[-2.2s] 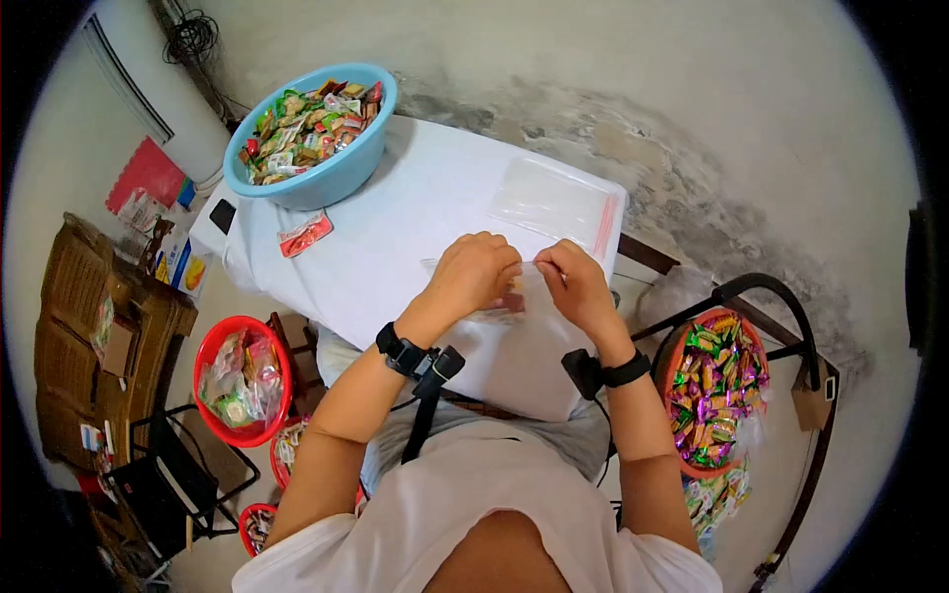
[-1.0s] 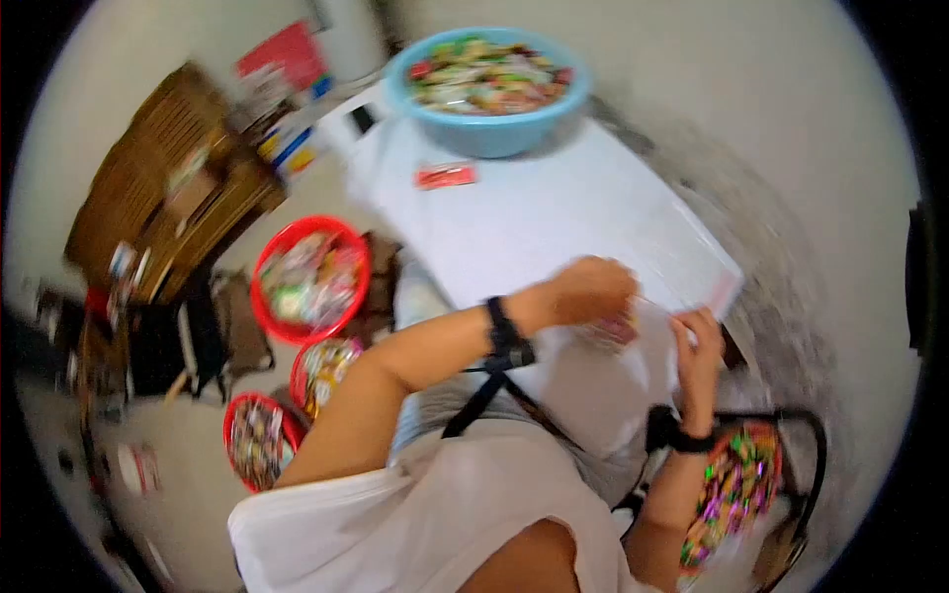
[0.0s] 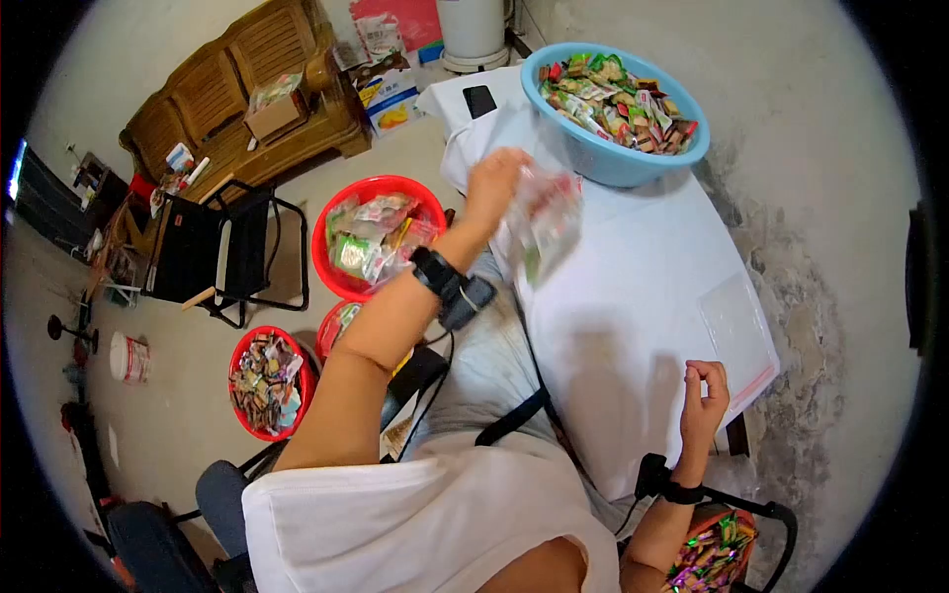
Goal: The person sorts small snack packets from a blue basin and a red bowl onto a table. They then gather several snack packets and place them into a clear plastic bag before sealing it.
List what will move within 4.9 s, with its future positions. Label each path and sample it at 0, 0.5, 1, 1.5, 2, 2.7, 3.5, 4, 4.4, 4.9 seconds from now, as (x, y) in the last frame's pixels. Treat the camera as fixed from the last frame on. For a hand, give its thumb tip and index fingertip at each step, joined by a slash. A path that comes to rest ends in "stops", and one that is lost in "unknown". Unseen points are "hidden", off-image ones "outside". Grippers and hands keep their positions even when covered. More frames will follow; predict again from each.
clear plastic bag filled with snacks: (543, 219) (361, 238) (361, 249) (370, 237) stops
left hand: (518, 154)/(532, 162) (367, 275)/(362, 277) (364, 292)/(364, 298) (354, 279)/(347, 278) (366, 284)/(347, 280) (400, 283)/(390, 288) (592, 125)/(595, 106) (602, 146)/(608, 125) (591, 145)/(614, 129) (597, 140)/(613, 132)
right hand: (691, 366)/(691, 366) (663, 375)/(663, 374) (657, 375)/(657, 374) (647, 379)/(646, 376) (625, 374)/(626, 373) (630, 386)/(630, 386) (656, 380)/(662, 378) (647, 357)/(662, 342) stops

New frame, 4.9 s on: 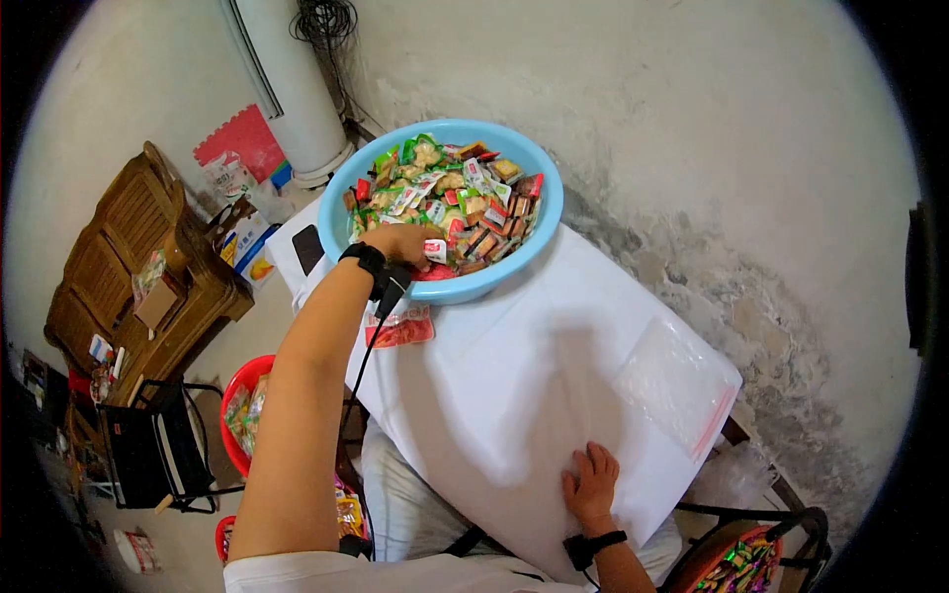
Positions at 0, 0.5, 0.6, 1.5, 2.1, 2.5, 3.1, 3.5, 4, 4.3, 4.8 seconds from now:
light green and white snack packet: hidden (420, 198) (409, 201) (518, 354) stops
dark green and white snack packet: (430, 248) (411, 240) (393, 238) (520, 409) stops
bunch of green and red snack packets: hidden hidden hidden hidden hidden hidden hidden hidden (391, 209) (382, 197) (363, 207)
left hand: (422, 267)/(442, 242) (410, 234)/(412, 214) (402, 217)/(402, 199) (516, 377)/(518, 363) (444, 280)/(442, 251) (395, 237)/(424, 198) (398, 239)/(431, 207) (398, 228)/(415, 199) (380, 210)/(393, 196) (372, 190)/(374, 180) (341, 206)/(334, 196)

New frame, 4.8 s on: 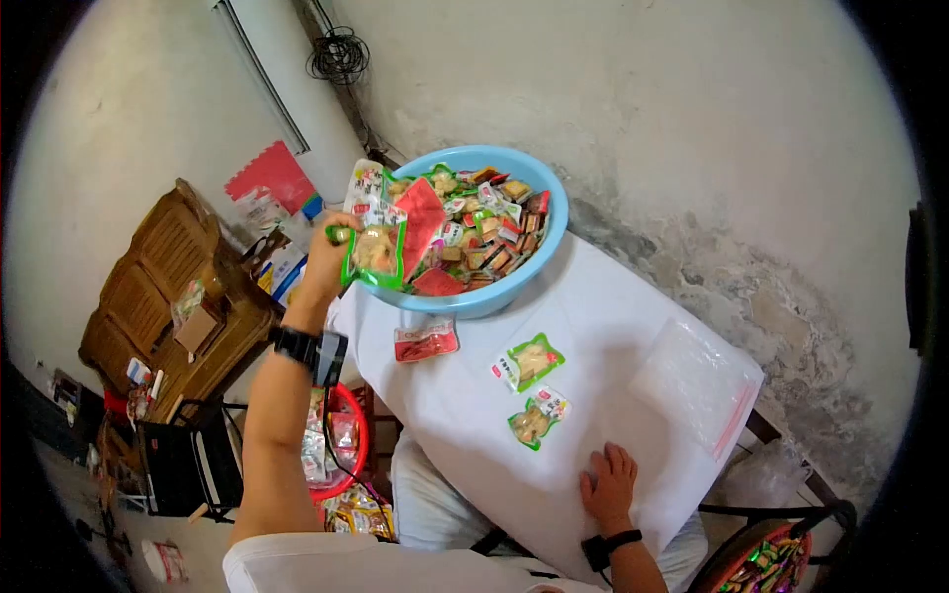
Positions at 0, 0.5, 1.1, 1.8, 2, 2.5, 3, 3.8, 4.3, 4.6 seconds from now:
bunch of green and red snack packets: (385, 234) (468, 371) (492, 369) stops
bunch of green and brown snack packets: hidden hidden hidden hidden hidden (444, 183) (436, 194) (420, 195) (477, 347) (502, 341)
left hand: (363, 234)/(356, 227) (451, 382)/(449, 371) (485, 371)/(506, 342) (444, 230)/(466, 178) (441, 205)/(467, 166) (455, 201)/(471, 160) (445, 199)/(457, 182) (410, 192)/(411, 172) (446, 379)/(469, 347) (486, 374)/(512, 349)

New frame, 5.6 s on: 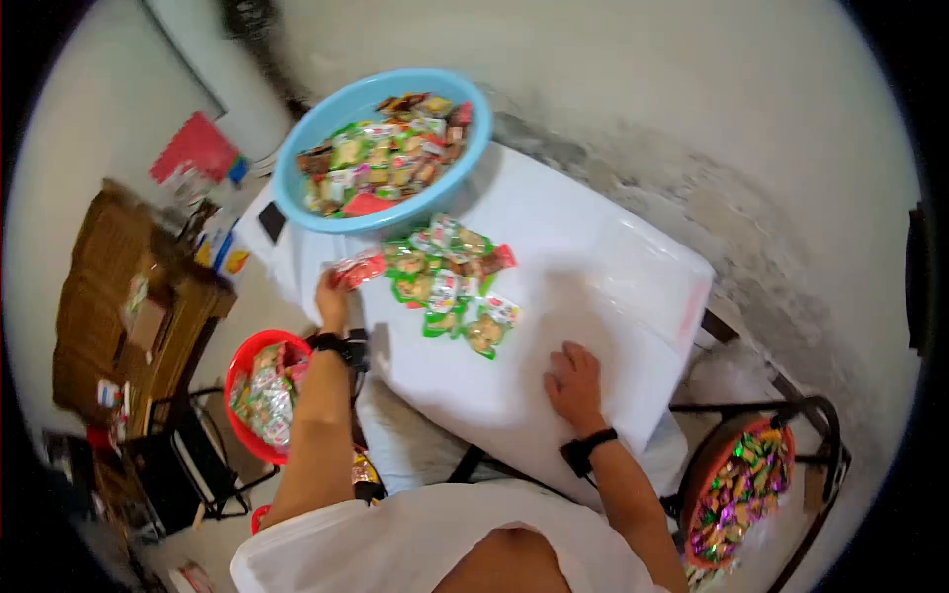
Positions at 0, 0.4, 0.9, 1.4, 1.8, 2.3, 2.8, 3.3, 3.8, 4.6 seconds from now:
clear self-seal plastic bag: hidden (650, 285) (649, 282) (641, 301) (578, 371) (593, 375) (581, 372) (572, 377) (582, 363) (590, 365)
red snack packet: (357, 268) (362, 293) stops
left hand: (345, 275)/(334, 266) (353, 319)/(337, 304) (441, 357)/(441, 343) (515, 377)/(517, 360) (534, 366)/(537, 346) (565, 355)/(579, 327) (534, 399)/(540, 398) (539, 398)/(539, 405) (543, 404)/(539, 409) (499, 353)/(497, 344)
right hand: (551, 373)/(556, 354) (600, 340)/(612, 319) (656, 328)/(662, 329) (635, 344)/(639, 341) (587, 423)/(592, 399) (611, 428)/(612, 426) (564, 418)/(567, 414) (556, 421)/(561, 417) (590, 394)/(593, 391) (581, 409)/(585, 407)

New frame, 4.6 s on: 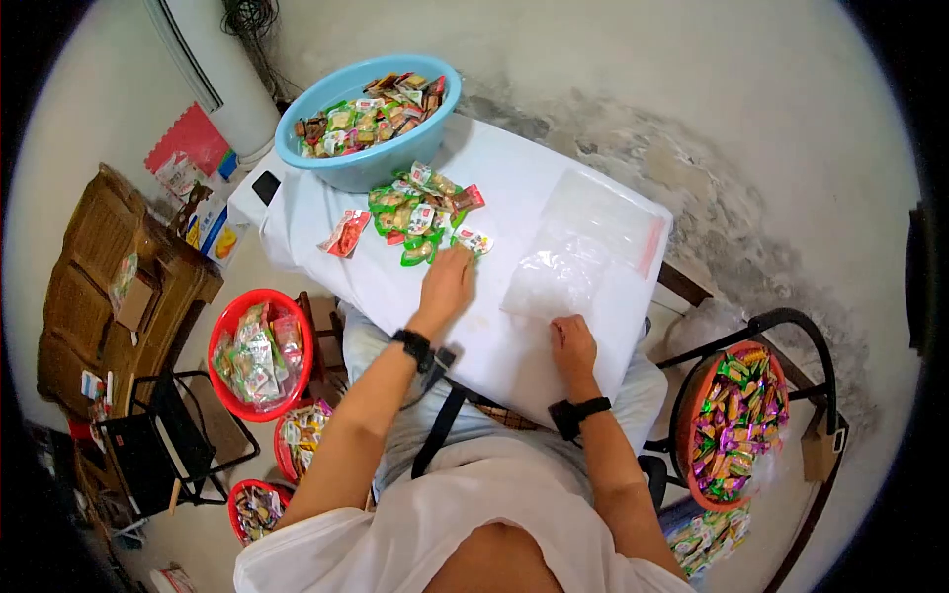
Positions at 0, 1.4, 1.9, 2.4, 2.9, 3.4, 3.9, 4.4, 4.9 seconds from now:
clear self-seal plastic bag: (556, 276) (554, 290) (547, 302) (546, 302) (551, 308) stops
light green and white snack packet: hidden hidden hidden hidden hidden hidden hidden (403, 229) (370, 242)
dark green and white snack packet: (466, 246) (481, 347) (515, 329) (543, 304) (573, 306) (579, 296) stops
left hand: (471, 265)/(468, 259) (463, 355)/(468, 345) (509, 341)/(508, 332) (528, 322)/(538, 312) (553, 319)/(564, 316) (536, 327)/(549, 323) (444, 266)/(441, 251) (411, 225)/(409, 218) (341, 240)/(348, 244)
right hand: (553, 324)/(557, 322) (538, 327)/(540, 325) (534, 343)/(533, 339) (530, 342)/(528, 336) (527, 347)/(525, 342) (536, 342)/(535, 335) (539, 345)/(538, 337) (542, 350)/(546, 346) (541, 351)/(547, 348)

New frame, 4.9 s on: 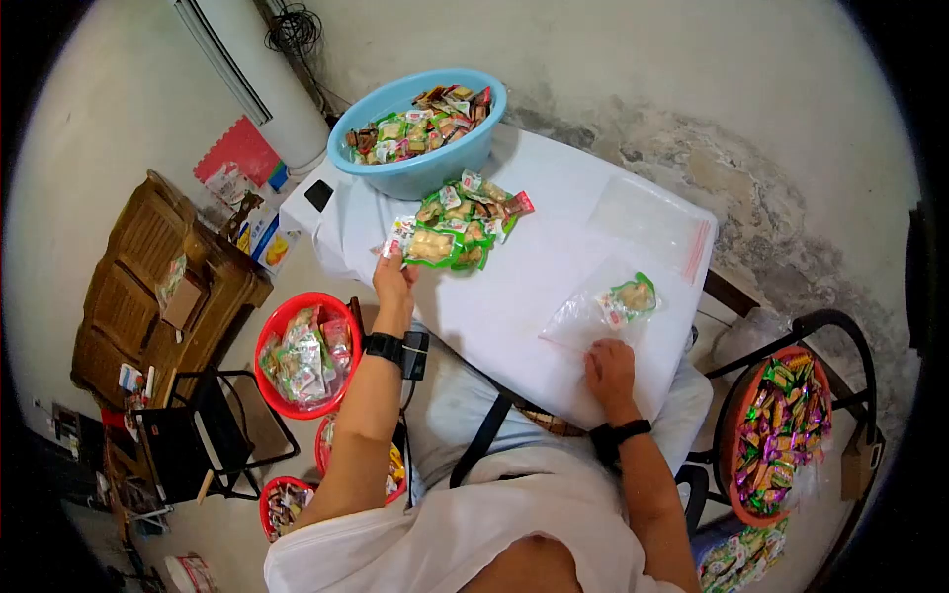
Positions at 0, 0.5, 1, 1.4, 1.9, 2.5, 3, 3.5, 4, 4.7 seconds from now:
clear self-seal plastic bag: (601, 310) (609, 308) (615, 307) (613, 307) (607, 303) (609, 293) (601, 298) (618, 304) (616, 305) (610, 298)
light green and white snack packet: (423, 245) (526, 356) (556, 349) (592, 324) (591, 298) (597, 283) (596, 284) (612, 287) (608, 295) (602, 282)
left hand: (394, 242)/(401, 247) (491, 361)/(497, 350) (537, 365)/(540, 352) (576, 343)/(580, 331) (585, 319)/(591, 308) (585, 296)/(587, 292) (585, 291)/(586, 286) (585, 311)/(592, 305) (588, 324)/(592, 319) (585, 295)/(595, 290)
right hand: (589, 354)/(595, 351) (586, 349)/(588, 347) (594, 344)/(596, 340) (591, 344)/(592, 338) (587, 346)/(586, 337) (628, 318)/(635, 302) (630, 316)/(629, 278) (573, 303)/(579, 284) (571, 304)/(571, 300) (596, 302)/(600, 297)

